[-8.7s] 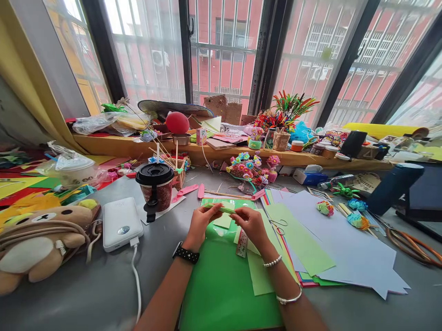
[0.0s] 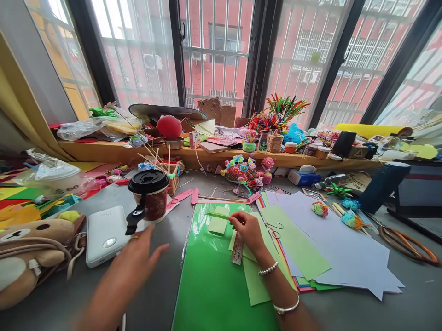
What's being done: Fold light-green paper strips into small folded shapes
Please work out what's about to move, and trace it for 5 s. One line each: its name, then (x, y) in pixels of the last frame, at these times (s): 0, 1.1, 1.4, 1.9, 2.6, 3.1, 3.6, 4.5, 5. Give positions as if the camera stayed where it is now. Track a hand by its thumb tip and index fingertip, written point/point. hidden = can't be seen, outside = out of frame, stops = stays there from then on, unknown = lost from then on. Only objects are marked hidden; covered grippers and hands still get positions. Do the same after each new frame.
light-green paper strip: (220, 215) (207, 221) (215, 230) (225, 232) (191, 199) (190, 210) stops
light-green paper strip: (218, 224) (218, 224) (218, 224) (218, 224) (218, 224) (220, 220) (221, 224) (222, 212) (216, 209)
right hand: (230, 218)/(229, 222) (234, 214)/(231, 217) (227, 221)/(225, 226) (231, 216)/(226, 221) (236, 211)/(230, 218) (238, 210)/(232, 218) (231, 218)/(231, 213) (234, 216)/(230, 209) (230, 220)/(224, 212)

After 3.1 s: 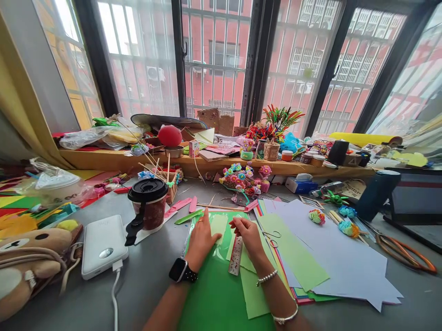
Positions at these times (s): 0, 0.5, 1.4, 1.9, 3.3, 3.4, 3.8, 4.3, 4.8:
light-green paper strip: (218, 227) (218, 231) (219, 219) (213, 217) (221, 246) (221, 246) (225, 247) stops
left hand: (218, 232)/(210, 209) (219, 233)/(218, 220) (215, 221)/(214, 219) (217, 219)/(217, 220) (227, 232)/(223, 243) (229, 233)/(223, 243) (229, 235)/(224, 245) (229, 236)/(225, 249) (230, 236)/(228, 247)
right hand: (235, 217)/(230, 225) (229, 225)/(230, 220) (232, 223)/(228, 216) (228, 227)/(222, 219) (228, 226)/(226, 229) (227, 226)/(227, 230) (228, 226)/(227, 229) (227, 227)/(228, 232) (227, 227)/(231, 232)

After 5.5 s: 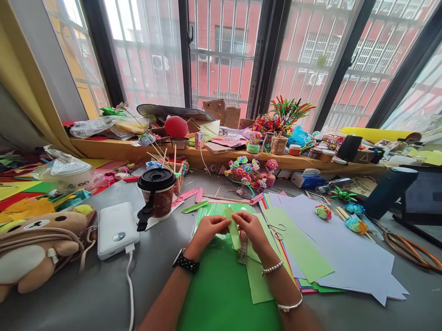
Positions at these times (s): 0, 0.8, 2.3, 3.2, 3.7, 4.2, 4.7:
light-green paper strip: (233, 230) (224, 216) (230, 235) (231, 227) (223, 216) (227, 216) (230, 218)
left hand: (232, 221)/(232, 225) (223, 212)/(222, 213) (228, 217)/(228, 218) (226, 215)/(224, 217) (216, 209)/(215, 208) (222, 212)/(221, 211) (225, 218)/(227, 218)

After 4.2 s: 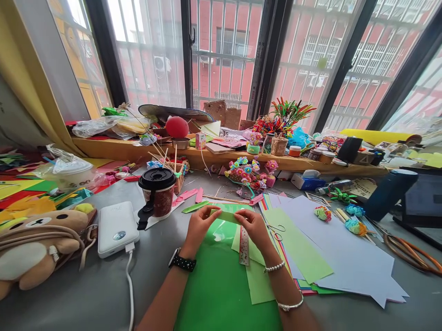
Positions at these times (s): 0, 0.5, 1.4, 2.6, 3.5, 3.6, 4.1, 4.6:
light-green paper strip: (227, 217) (230, 219) (232, 216) (231, 219) (237, 213) (230, 219) (231, 222) (235, 211)
left hand: (222, 213)/(221, 211) (224, 219)/(227, 219) (222, 219)/(226, 219) (225, 221)/(226, 222) (216, 210)/(217, 209) (221, 214)/(222, 209) (227, 221)/(228, 228) (212, 209)/(213, 209)
right hand: (235, 216)/(232, 218) (236, 217)/(233, 219) (244, 212)/(239, 212) (240, 215)/(236, 215) (249, 208)/(247, 211) (242, 212)/(239, 214) (238, 214)/(235, 216) (247, 209)/(244, 211)

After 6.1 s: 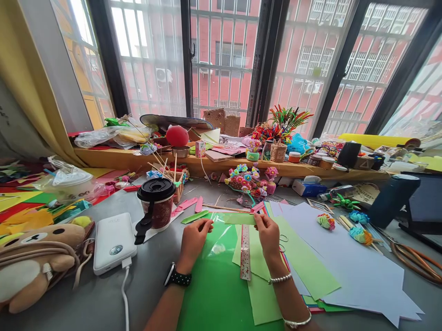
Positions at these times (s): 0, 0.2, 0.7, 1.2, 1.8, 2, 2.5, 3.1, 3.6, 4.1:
light-green paper strip: (239, 219) (232, 227) (233, 224) (233, 236) (232, 239) (232, 240) (228, 241) (226, 245) (227, 252) (226, 253)
left hand: (214, 221)/(216, 225) (222, 227)/(224, 219) (232, 232)/(233, 222) (231, 231)/(234, 222) (231, 230)/(229, 235) (229, 228)/(230, 231) (224, 223)/(227, 221) (227, 225)/(226, 223) (233, 232)/(229, 224) (233, 233)/(228, 223)
right hand: (254, 215)/(251, 222) (246, 218)/(247, 227) (235, 225)/(235, 225) (240, 223)/(238, 220) (239, 224)/(235, 220) (238, 226)/(231, 220) (236, 228)/(228, 223) (233, 230)/(226, 225) (234, 227)/(232, 230) (233, 228)/(234, 233)

